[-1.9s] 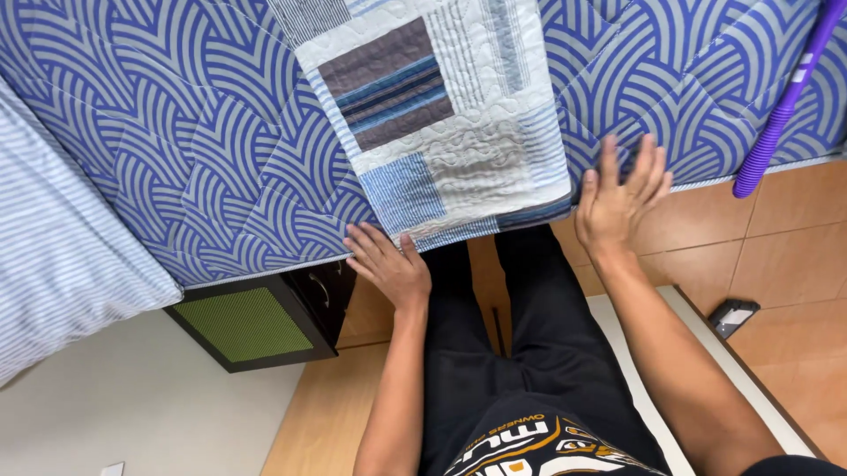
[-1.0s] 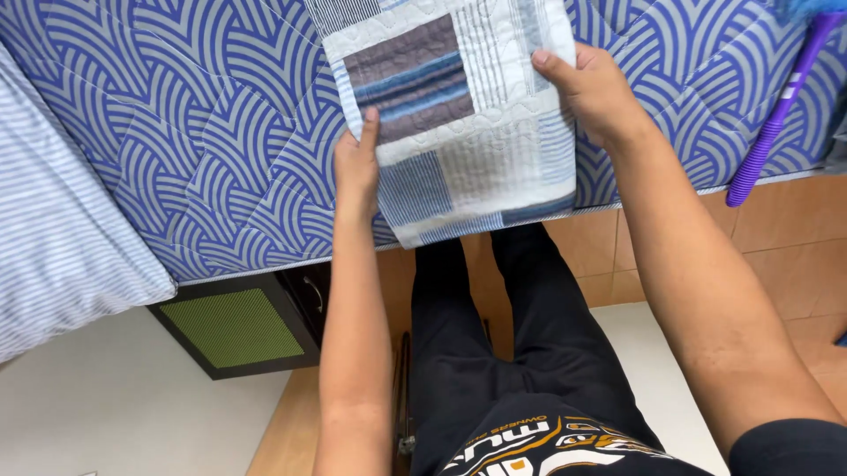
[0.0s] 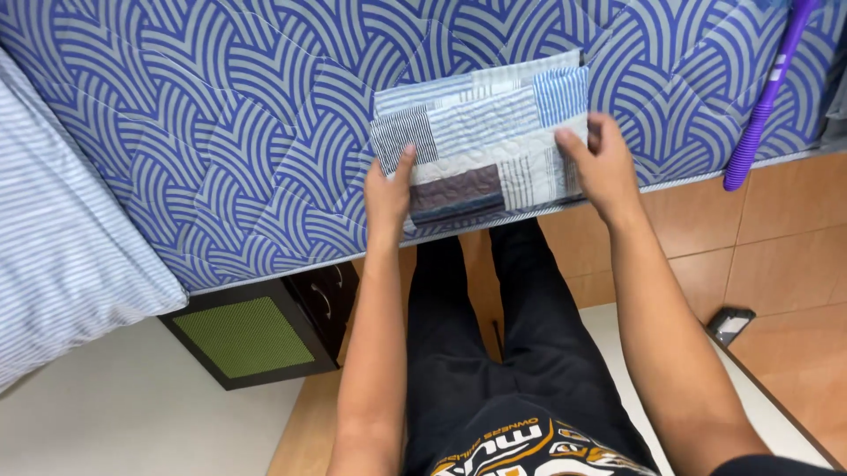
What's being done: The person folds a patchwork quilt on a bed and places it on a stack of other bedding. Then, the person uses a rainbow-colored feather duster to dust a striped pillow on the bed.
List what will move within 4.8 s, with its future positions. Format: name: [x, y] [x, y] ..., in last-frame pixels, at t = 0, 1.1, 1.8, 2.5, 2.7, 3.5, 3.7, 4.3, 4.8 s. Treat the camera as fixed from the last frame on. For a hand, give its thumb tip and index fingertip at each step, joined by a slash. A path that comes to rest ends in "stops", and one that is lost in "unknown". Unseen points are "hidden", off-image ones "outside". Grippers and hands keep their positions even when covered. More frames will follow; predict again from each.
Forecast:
patchwork quilt: [482, 143] [479, 133] [471, 147] [493, 190] [512, 214] outside outside outside outside
left hand: [410, 146]/[404, 149] [441, 87]/[430, 76] [410, 171]/[379, 172] [423, 194]/[418, 200] [432, 214]/[435, 213] outside outside outside outside
right hand: [562, 132]/[575, 115] [517, 86]/[508, 66] [557, 128]/[573, 117] [571, 187]/[574, 181] [600, 211]/[610, 200] outside outside outside outside

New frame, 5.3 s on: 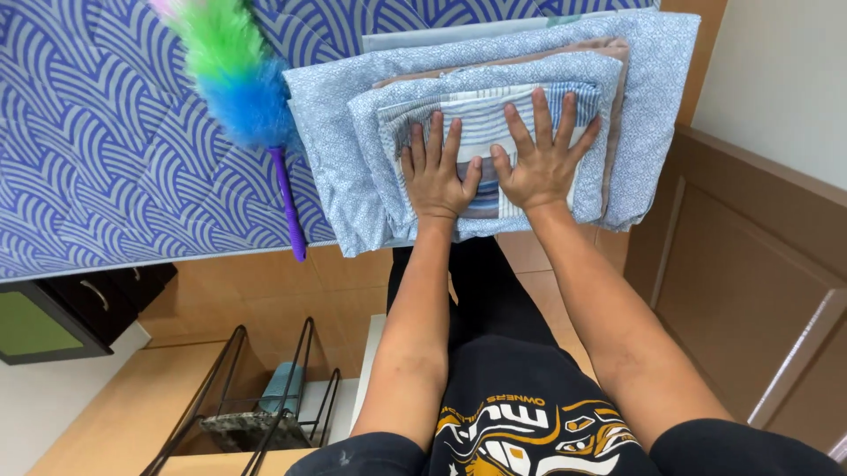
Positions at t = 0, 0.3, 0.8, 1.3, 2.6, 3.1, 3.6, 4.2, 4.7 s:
blue-and-white striped pillow: outside outside outside outside outside outside outside [1, 199] [90, 161]
rainbow feather duster: [238, 73] [238, 73] [238, 73] [238, 73] [238, 73] [238, 73] [238, 73] [238, 73] [295, 107]
left hand: [478, 158]/[457, 121] [484, 151]/[464, 112] [381, 312]/[363, 274] [217, 407]/[216, 383] outside outside outside [37, 279]/[29, 266] [60, 267]/[55, 269]
right hand: [494, 147]/[506, 107] [499, 138]/[512, 97] [483, 249]/[497, 206] [243, 404]/[248, 375] outside outside outside [268, 276]/[279, 273] [309, 200]/[332, 197]

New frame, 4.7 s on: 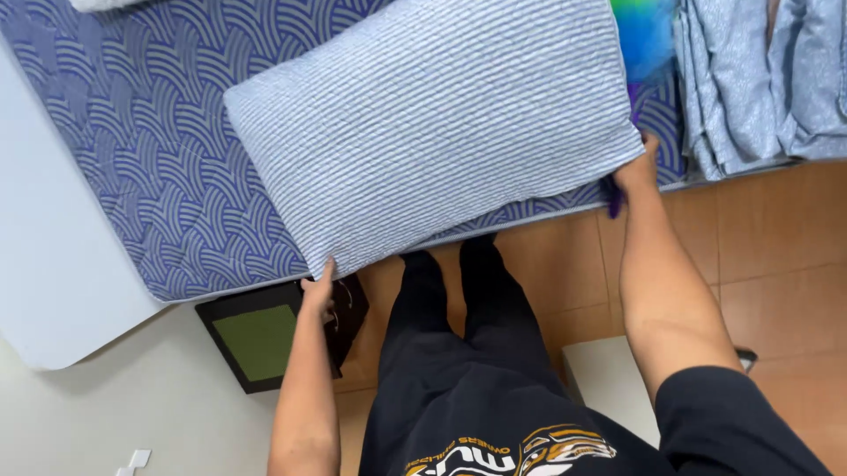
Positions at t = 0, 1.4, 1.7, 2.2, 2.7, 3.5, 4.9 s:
blue-and-white striped pillow: [437, 122] [433, 149] [415, 158] [428, 136] [403, 146] [389, 146] [366, 174]
rainbow feather duster: [642, 40] [578, 79] [610, 52] [662, 69] [614, 149] [687, 110] [302, 288]
left hand: [331, 260]/[302, 275] [332, 258]/[312, 253] [342, 263]/[298, 261] [311, 249]/[316, 252] [304, 250]/[303, 259] [296, 250]/[305, 245] [242, 243]/[269, 236]
right hand: [610, 141]/[625, 138] [574, 172]/[589, 159] [623, 155]/[631, 151] [670, 162]/[666, 165] [616, 228]/[610, 240] [573, 216]/[559, 222] [432, 259]/[438, 252]

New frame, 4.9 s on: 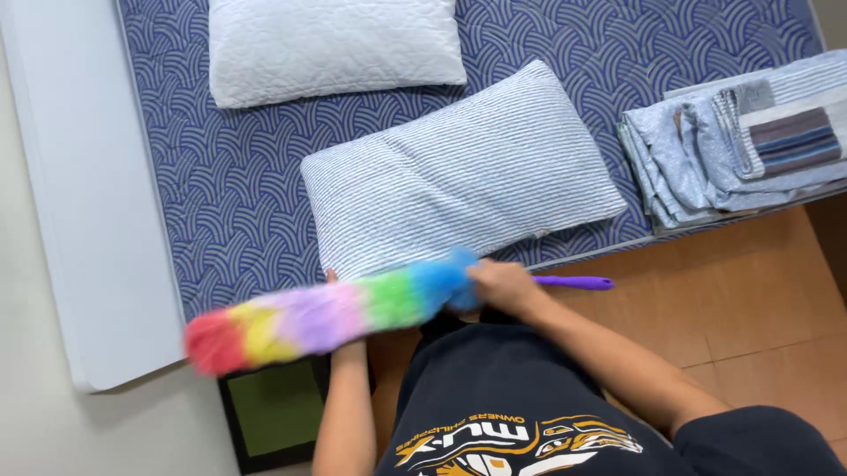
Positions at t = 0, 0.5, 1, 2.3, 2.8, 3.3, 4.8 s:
blue-and-white striped pillow: [457, 178] [477, 172] [462, 177] [474, 185] [470, 186] [469, 180] [449, 160]
rainbow feather duster: [384, 301] [354, 292] [555, 200] [521, 213] [444, 236] [325, 292] [337, 232]
left hand: [338, 267]/[358, 263] [350, 233]/[367, 251] [340, 237]/[366, 229] [371, 255]/[371, 266] [374, 256]/[373, 268] [368, 248]/[376, 241] [355, 194]/[352, 180]
right hand: [490, 271]/[494, 267] [482, 297]/[481, 291] [557, 274]/[552, 285] [572, 271]/[582, 275] [499, 298]/[483, 268] [447, 298]/[409, 281] [464, 269]/[430, 246]

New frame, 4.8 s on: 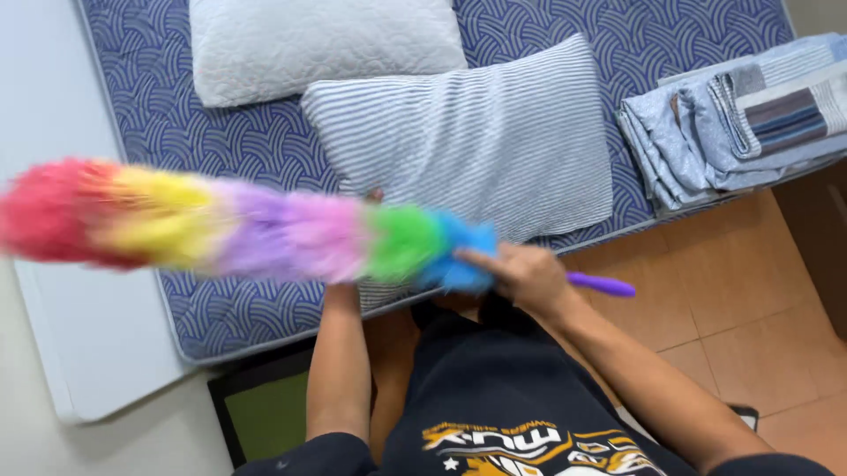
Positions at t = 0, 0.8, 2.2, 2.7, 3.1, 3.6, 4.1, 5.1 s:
blue-and-white striped pillow: [470, 159] [471, 188] [457, 191] [442, 207] [441, 205] [442, 196] [450, 197] [472, 166]
rainbow feather duster: [371, 241] [602, 131] [596, 154] [574, 150] [590, 195] [588, 198] [559, 170] [413, 303]
left hand: [375, 200]/[367, 185] [398, 215]/[380, 185] [401, 313]/[390, 331] [364, 313]/[379, 301] [352, 304]/[367, 285] [349, 282]/[363, 263] [374, 317]/[364, 326] [365, 271]/[382, 258]
right hand: [509, 269]/[474, 247] [626, 204]/[615, 171] [638, 210]/[629, 184] [621, 200]/[605, 182] [631, 247]/[619, 226] [613, 260]/[606, 235] [591, 227]/[588, 204] [523, 305]/[510, 292]

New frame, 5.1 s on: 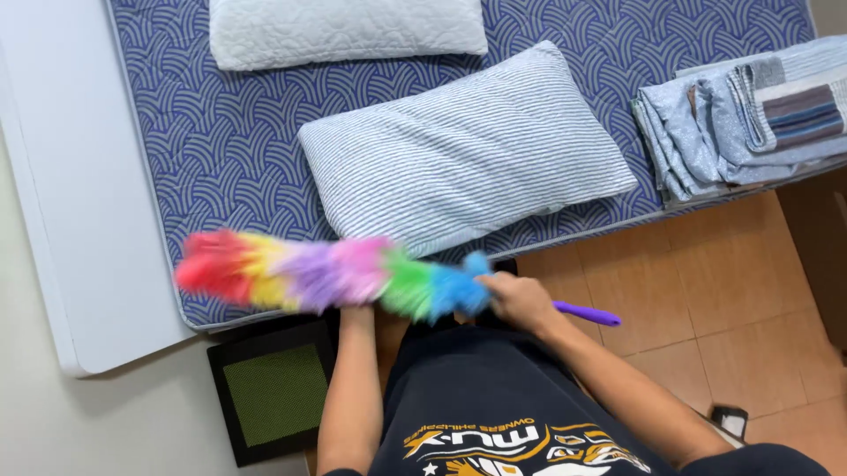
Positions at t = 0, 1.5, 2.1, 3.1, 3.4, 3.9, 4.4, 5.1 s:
blue-and-white striped pillow: [463, 152] [438, 174] [438, 174] [420, 178] [424, 182] [444, 176] [466, 166] [456, 188]
rainbow feather duster: [390, 280] [384, 218] [393, 256] [414, 224] [523, 126] [530, 171] [478, 239] [541, 154]
left hand: [346, 245]/[365, 234] [365, 310]/[364, 309] [341, 320]/[357, 311] [326, 316]/[341, 303] [334, 285]/[349, 277] [343, 275]/[362, 261] [353, 260]/[376, 246] [371, 297]/[379, 291]
right hand: [499, 291]/[488, 278] [446, 216]/[445, 213] [471, 252]/[470, 248] [499, 239]/[506, 245] [516, 214]/[510, 232] [569, 248]/[569, 252] [559, 284]/[561, 286] [580, 233]/[582, 237]

